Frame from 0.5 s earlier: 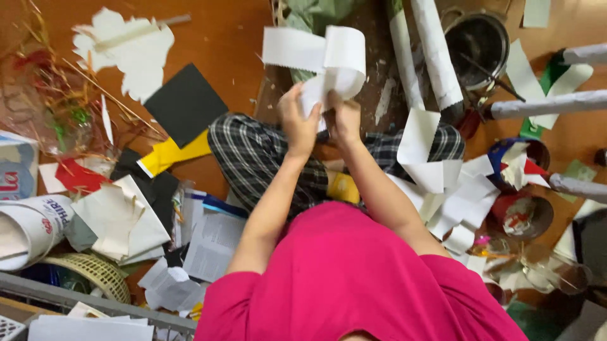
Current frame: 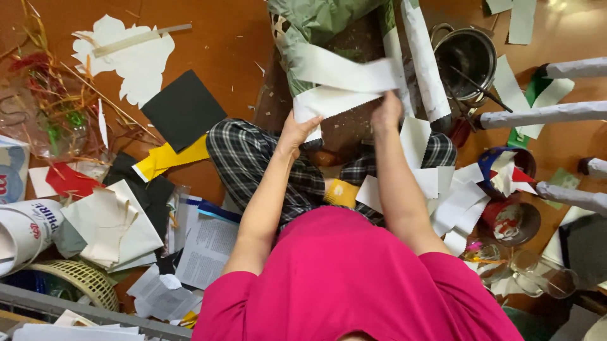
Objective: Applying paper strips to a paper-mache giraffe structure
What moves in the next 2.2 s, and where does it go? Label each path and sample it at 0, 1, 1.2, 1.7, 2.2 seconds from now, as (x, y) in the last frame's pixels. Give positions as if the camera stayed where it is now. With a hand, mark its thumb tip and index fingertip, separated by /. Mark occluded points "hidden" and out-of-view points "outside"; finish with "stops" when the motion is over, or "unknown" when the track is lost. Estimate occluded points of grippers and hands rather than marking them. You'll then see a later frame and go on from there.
long white paper strip with zigzag edge: (346, 81) (279, 100) (241, 69) (345, 59) (318, 76)
left hand: (325, 116)/(308, 107) (303, 105)/(258, 84) (265, 60)/(229, 38) (318, 81)/(287, 65) (320, 95)/(283, 72)
right hand: (386, 90)/(386, 94) (300, 76)/(292, 90) (294, 90)/(309, 58) (321, 75)/(323, 86) (334, 86)/(328, 99)

